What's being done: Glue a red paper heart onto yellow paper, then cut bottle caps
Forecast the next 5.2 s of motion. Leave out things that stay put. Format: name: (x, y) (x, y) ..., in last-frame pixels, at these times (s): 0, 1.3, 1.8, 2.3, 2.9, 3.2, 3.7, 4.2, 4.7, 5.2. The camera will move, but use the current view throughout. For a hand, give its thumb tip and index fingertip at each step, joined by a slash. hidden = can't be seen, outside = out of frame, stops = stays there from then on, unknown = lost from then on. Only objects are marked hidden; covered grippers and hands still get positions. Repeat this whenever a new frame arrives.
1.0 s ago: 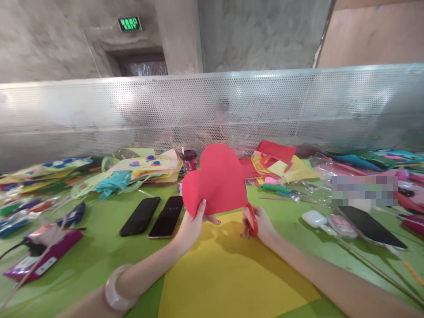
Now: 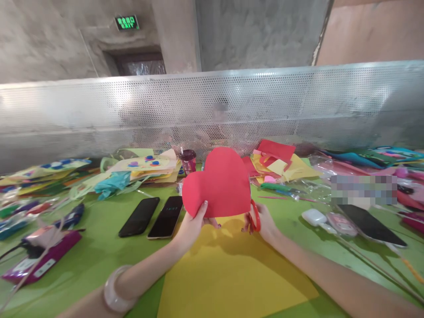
red paper heart: (220, 188) (220, 189) (220, 189) (220, 190) (220, 190) (219, 190) (208, 182) (197, 173) (221, 191) (221, 193)
red-handled scissors: hidden (255, 212) (255, 212) (255, 212) (255, 212) (255, 207) (261, 198) (266, 192) (261, 195) (265, 194)
left hand: (211, 200)/(210, 202) (211, 200)/(211, 200) (210, 201)/(211, 200) (211, 200)/(211, 202) (210, 200)/(210, 199) (210, 199)/(208, 199) (199, 194)/(198, 195) (192, 188)/(190, 191) (208, 197)/(206, 206) (208, 197)/(204, 205)

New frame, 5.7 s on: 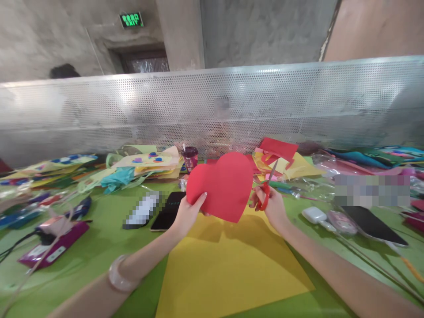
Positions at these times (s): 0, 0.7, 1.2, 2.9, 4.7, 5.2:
red paper heart: (222, 191) (230, 203) (234, 211) (232, 269) (212, 251) (176, 167)
yellow paper sheet: (229, 262) (229, 262) (229, 262) (229, 262) (259, 233) (239, 238)
left hand: (210, 192)/(205, 199) (214, 200)/(213, 201) (219, 210)/(217, 216) (231, 261)/(236, 229) (233, 306)/(264, 284) (143, 160)/(146, 140)
right hand: (253, 185)/(251, 191) (253, 185)/(251, 187) (254, 188)/(254, 188) (255, 208)/(256, 200) (272, 202)/(274, 203) (255, 203)/(254, 207)

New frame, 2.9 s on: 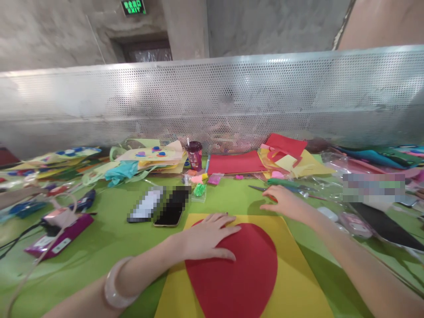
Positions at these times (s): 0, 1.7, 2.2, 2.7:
red paper heart: (235, 265) (216, 247) (180, 162) (240, 240)
yellow paper sheet: (242, 269) (267, 233) (245, 237) (251, 246)
left hand: (238, 262)/(242, 228) (241, 310)/(275, 288) (147, 154)/(150, 133) (248, 299)/(263, 268)
right hand: (261, 207)/(262, 198) (280, 201)/(282, 203) (262, 201)/(260, 206) (262, 197)/(257, 189)

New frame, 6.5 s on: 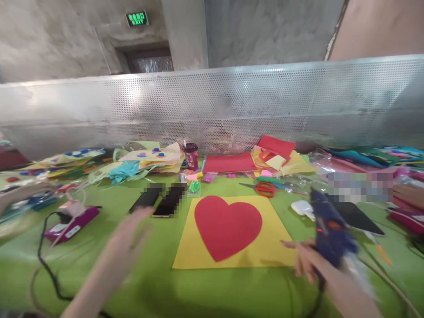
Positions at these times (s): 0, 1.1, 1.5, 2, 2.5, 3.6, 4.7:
red paper heart: (227, 226) (227, 226) (228, 227) (235, 230) (231, 225) (228, 232) (228, 232)
blue hot glue gun: (331, 231) (305, 224) (305, 224) (304, 227) (290, 228) (224, 190) (222, 192)
left hand: (164, 227)/(168, 213) (194, 238)/(198, 225) (208, 254)/(215, 246) (231, 261)/(234, 260) (239, 269)/(239, 252) (208, 254)/(215, 246) (207, 254)/(216, 246)
right hand: (286, 238)/(294, 263) (281, 234)/(291, 260) (279, 235)/(289, 260) (276, 236)/(284, 263) (272, 240)/(268, 241) (222, 201)/(228, 204) (221, 202)/(227, 207)

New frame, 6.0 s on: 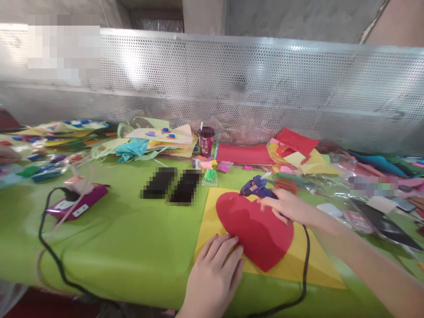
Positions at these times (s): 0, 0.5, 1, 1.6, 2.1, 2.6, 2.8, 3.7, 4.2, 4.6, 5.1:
blue hot glue gun: (256, 187) (258, 189) (245, 198) (246, 209) (266, 193) (261, 191) (258, 192) (275, 198) (274, 202) (277, 222) (251, 211)
left hand: (239, 256)/(246, 247) (239, 256)/(246, 249) (239, 256)/(245, 247) (239, 256)/(245, 247) (238, 257)/(245, 249) (238, 256)/(245, 248) (238, 256)/(247, 248) (237, 257)/(245, 249) (244, 276)/(252, 265) (244, 275)/(250, 267) (245, 273)/(252, 262)
right hand: (259, 199)/(265, 209) (260, 201)/(267, 208) (249, 211)/(246, 209) (251, 225)/(253, 228) (267, 206)/(269, 215) (262, 204)/(269, 210) (259, 204)/(267, 212) (277, 214)/(281, 218) (277, 218)/(277, 217) (281, 240)/(283, 241) (255, 227)/(253, 229)

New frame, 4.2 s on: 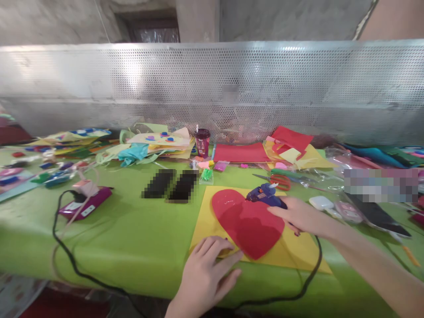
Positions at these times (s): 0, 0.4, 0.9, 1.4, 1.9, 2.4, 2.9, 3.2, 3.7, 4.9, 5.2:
blue hot glue gun: (265, 195) (267, 214) (242, 205) (245, 210) (265, 198) (258, 198) (269, 227) (295, 258) (318, 244) (279, 188) (270, 189)
left hand: (235, 263)/(243, 253) (236, 262)/(242, 255) (236, 260)/(243, 251) (237, 260)/(244, 250) (235, 260)/(242, 252) (235, 260)/(242, 252) (229, 259)/(237, 257) stops
right hand: (267, 210)/(269, 210) (270, 230)/(273, 232) (245, 218)/(245, 221) (248, 225)/(246, 223) (266, 215)/(268, 218) (261, 213)/(263, 214) (273, 248)/(284, 255) (302, 285)/(308, 288) (318, 266)/(327, 273) (281, 202)/(289, 206) (274, 204)/(278, 207)

